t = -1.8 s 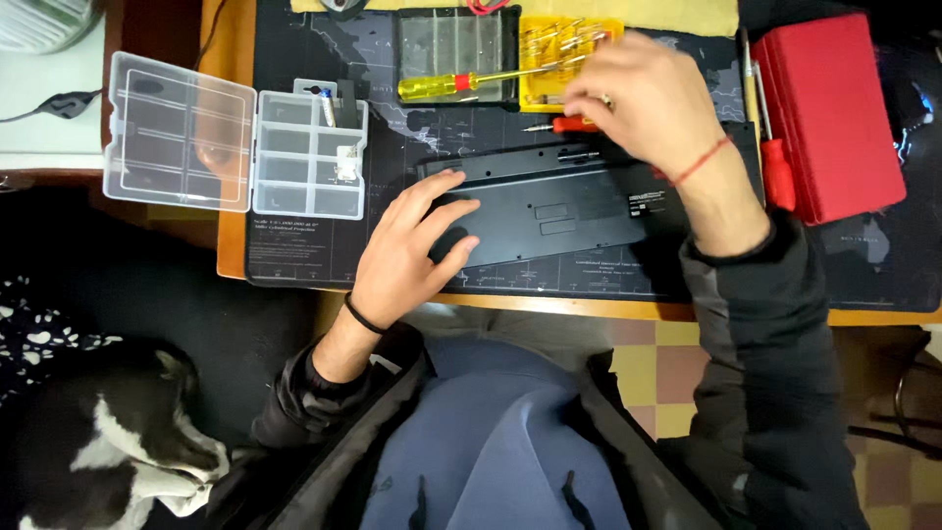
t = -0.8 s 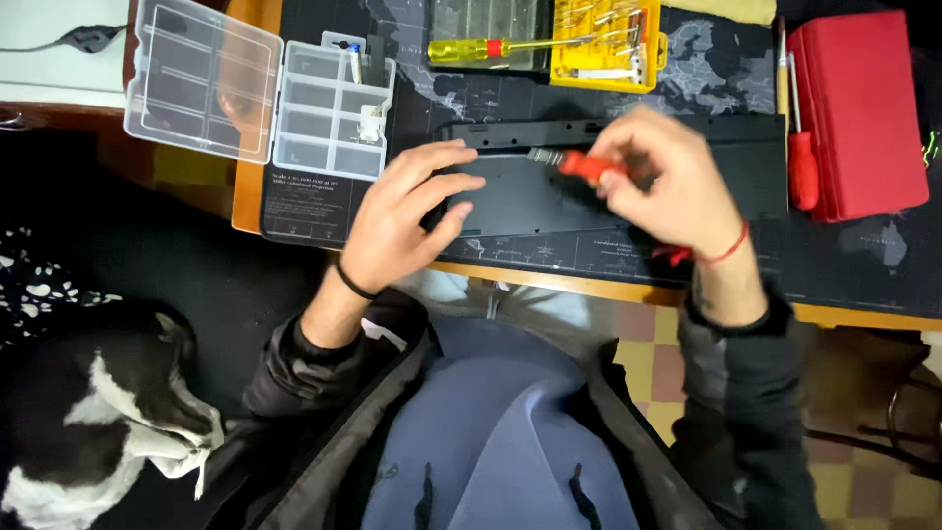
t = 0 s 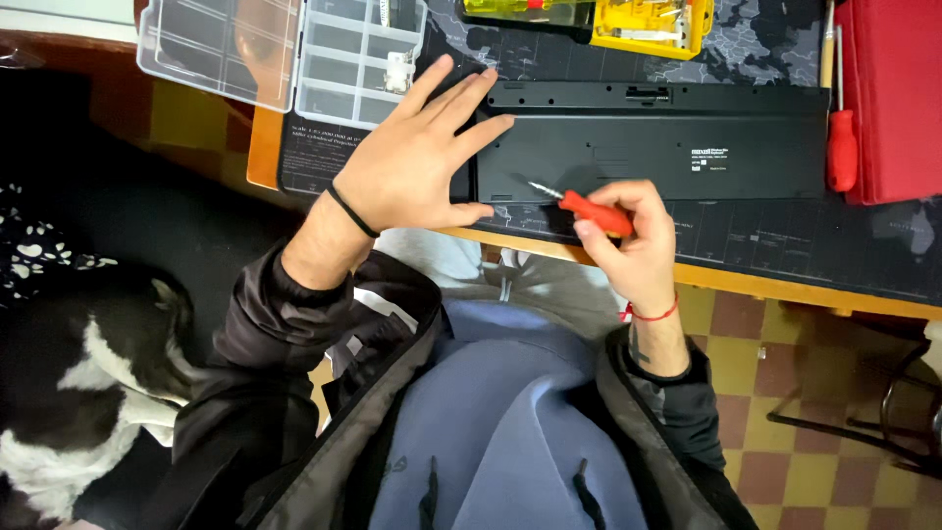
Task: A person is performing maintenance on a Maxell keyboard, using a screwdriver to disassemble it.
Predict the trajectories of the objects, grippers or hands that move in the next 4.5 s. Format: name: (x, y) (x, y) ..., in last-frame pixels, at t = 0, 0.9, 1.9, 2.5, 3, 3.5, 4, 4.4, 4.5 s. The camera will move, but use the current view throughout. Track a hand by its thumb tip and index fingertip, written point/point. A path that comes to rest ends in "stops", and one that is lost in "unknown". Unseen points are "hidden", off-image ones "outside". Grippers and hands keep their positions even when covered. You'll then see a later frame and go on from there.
red screwdriver with yellow cap: (590, 212) (578, 232) (566, 206) (547, 202) (544, 249) (531, 258) (575, 212) (571, 216) (563, 221)
black Maxell keyboard: (648, 143) (658, 126) stops
left hand: (487, 218)/(511, 118) (501, 214)/(515, 119) (507, 201)/(505, 111) (513, 205)/(502, 102) (513, 207)/(505, 104) (513, 210)/(503, 104) (523, 220)/(502, 109) (496, 230)/(499, 104) (498, 230)/(501, 99)
right hand: (583, 217)/(598, 202) (553, 234)/(570, 224) (540, 207)/(561, 196) (527, 212)/(538, 193) (521, 238)/(538, 230) (532, 236)/(533, 225) (541, 212)/(557, 202) (537, 212)/(559, 208) (529, 222)/(549, 212)

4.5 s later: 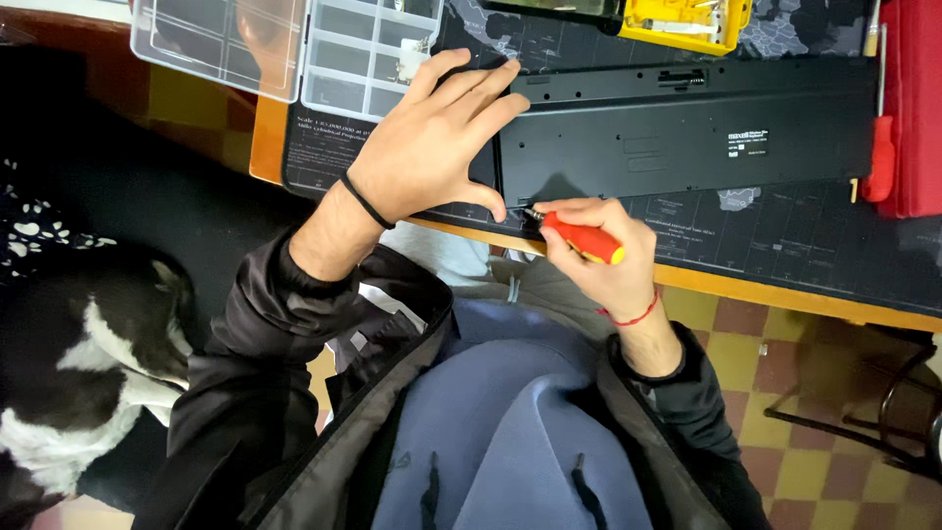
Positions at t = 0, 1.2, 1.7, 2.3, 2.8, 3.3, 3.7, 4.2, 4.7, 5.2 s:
red screwdriver with yellow cap: (578, 237) (553, 263) (538, 275) (560, 224) (553, 245) (549, 266) (541, 272) (535, 274) (578, 227) (599, 229)
left hand: (507, 238)/(516, 101) (501, 232)/(533, 90) (515, 231)/(533, 97) (503, 231)/(532, 91) (500, 231)/(532, 94) (502, 232)/(535, 96) (501, 233)/(533, 94) (503, 230)/(533, 97) (503, 225)/(536, 99) (500, 222)/(546, 94)
right hand: (541, 230)/(562, 222) (529, 244)/(543, 241) (525, 248)/(538, 247) (535, 226)/(558, 220) (527, 237)/(543, 231) (524, 246)/(544, 250) (522, 247)/(537, 250) (520, 245)/(538, 256) (541, 221)/(559, 221) (563, 223)/(578, 220)

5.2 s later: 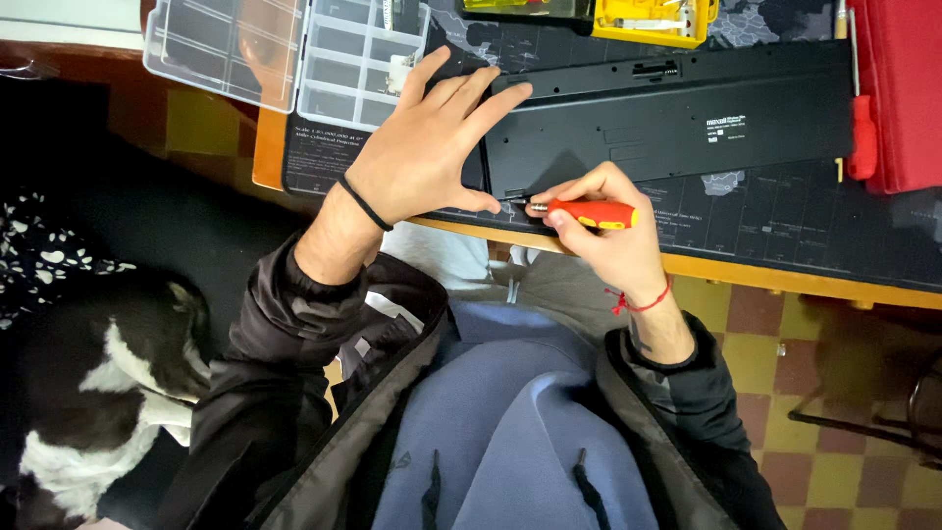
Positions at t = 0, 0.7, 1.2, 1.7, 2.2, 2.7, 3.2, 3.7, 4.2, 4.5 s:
red screwdriver with yellow cap: (586, 213) (549, 213) (538, 240) (527, 262) (584, 219) (563, 221) (544, 217) (545, 258) (557, 246) (581, 221)
left hand: (494, 216)/(527, 89) (502, 225)/(510, 117) stops
right hand: (551, 210)/(565, 206) (522, 222)/(527, 203) (516, 232)/(528, 225) (510, 234)/(524, 239) (546, 213)/(571, 215) (534, 220)/(556, 216) (521, 217)/(548, 207) (524, 230)/(540, 241) (529, 229)/(541, 228) (544, 216)/(560, 214)

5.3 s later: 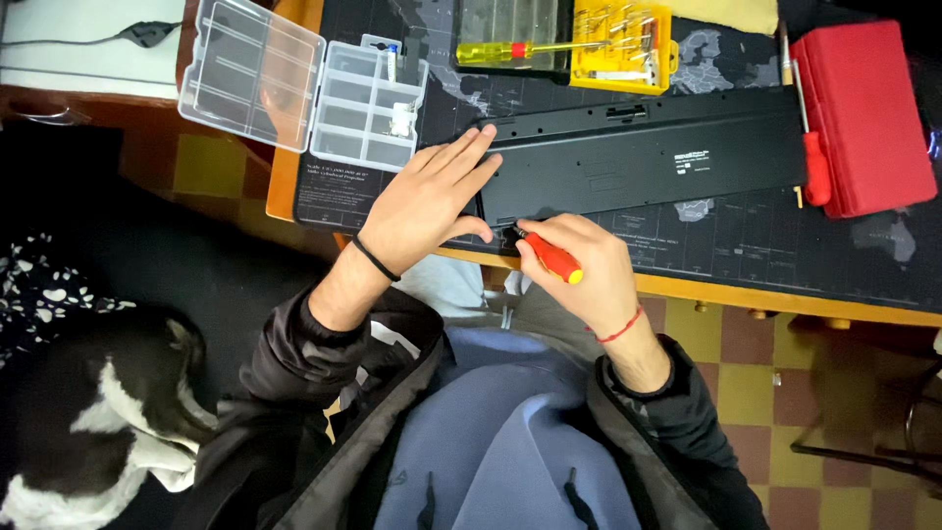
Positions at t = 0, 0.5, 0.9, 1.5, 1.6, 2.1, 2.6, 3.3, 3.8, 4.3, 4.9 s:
red screwdriver with yellow cap: (549, 255) (575, 250) (565, 260) (550, 255) (549, 255) (550, 240) (542, 232) (575, 240) (555, 228) (545, 263) (541, 270)
left hand: (494, 240)/(500, 156) (494, 245)/(500, 167) (495, 236)/(507, 195) stops

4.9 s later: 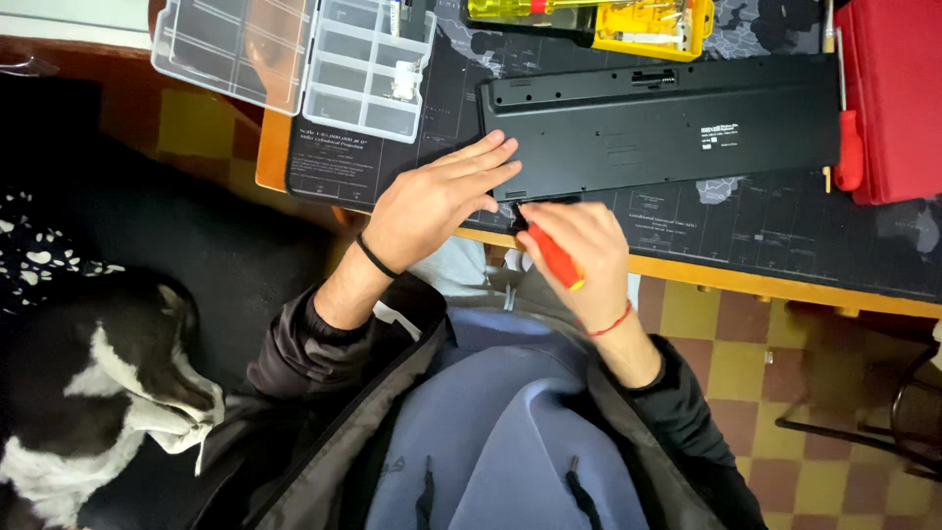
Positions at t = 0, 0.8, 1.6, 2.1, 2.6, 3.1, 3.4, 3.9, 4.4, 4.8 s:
red screwdriver with yellow cap: (552, 253) (580, 226) (545, 210) (547, 245) (543, 259) (555, 246) (575, 209) (580, 223) (542, 220) (571, 224)
left hand: (498, 203)/(518, 168) (497, 204)/(515, 149) (500, 203)/(510, 146) (501, 200)/(511, 144) (501, 202)/(512, 145) (498, 201)/(509, 145) (495, 203)/(510, 146) (500, 205)/(512, 146) (501, 208)/(512, 150) (522, 199)/(535, 194)
right hand: (521, 234)/(522, 209) (542, 221)/(541, 204) (526, 211)/(526, 196) (519, 228)/(517, 209) (518, 228)/(521, 214) (525, 224)/(526, 209) (537, 204)/(535, 193) (540, 220)/(537, 201) (516, 223)/(517, 205) (538, 222)/(531, 203)

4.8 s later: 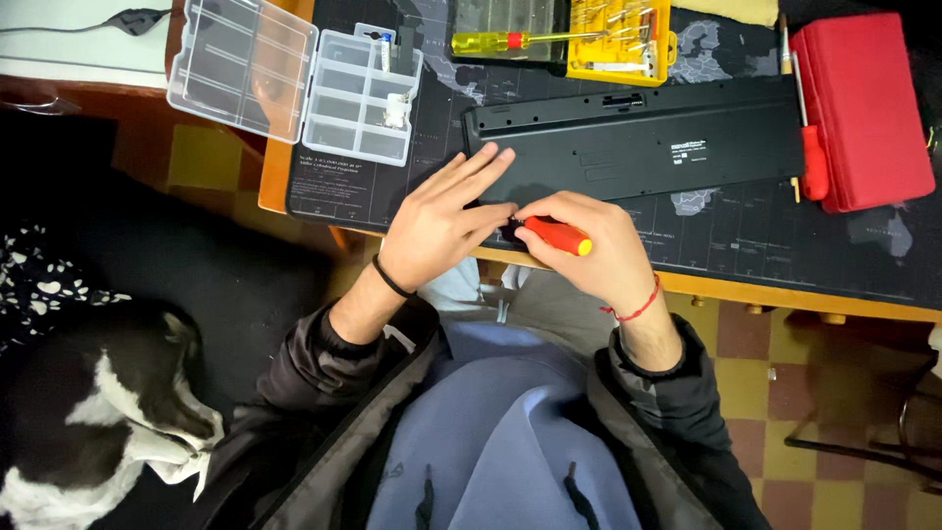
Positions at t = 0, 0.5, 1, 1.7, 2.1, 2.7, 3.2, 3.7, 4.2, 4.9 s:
red screwdriver with yellow cap: (553, 234) (583, 238) (610, 228) (608, 236) (600, 231) (601, 231) (597, 227) (592, 225) (592, 220) (652, 228)
left hand: (508, 214)/(520, 209) (516, 209)/(521, 211) (531, 223)/(522, 222) (541, 212)/(550, 212) (540, 204)/(548, 203) (560, 209)/(568, 210) (555, 202)/(566, 191) (552, 200)/(558, 194) (527, 178)/(529, 194) (451, 170)/(494, 119)
right hand: (523, 234)/(515, 216) (546, 229)/(542, 212) (562, 229)/(577, 208) (578, 243)/(586, 225) (569, 237)/(585, 213) (575, 234)/(593, 216) (582, 230)/(586, 210) (571, 228)/(569, 205) (583, 224)/(571, 207) (654, 233)/(649, 220)

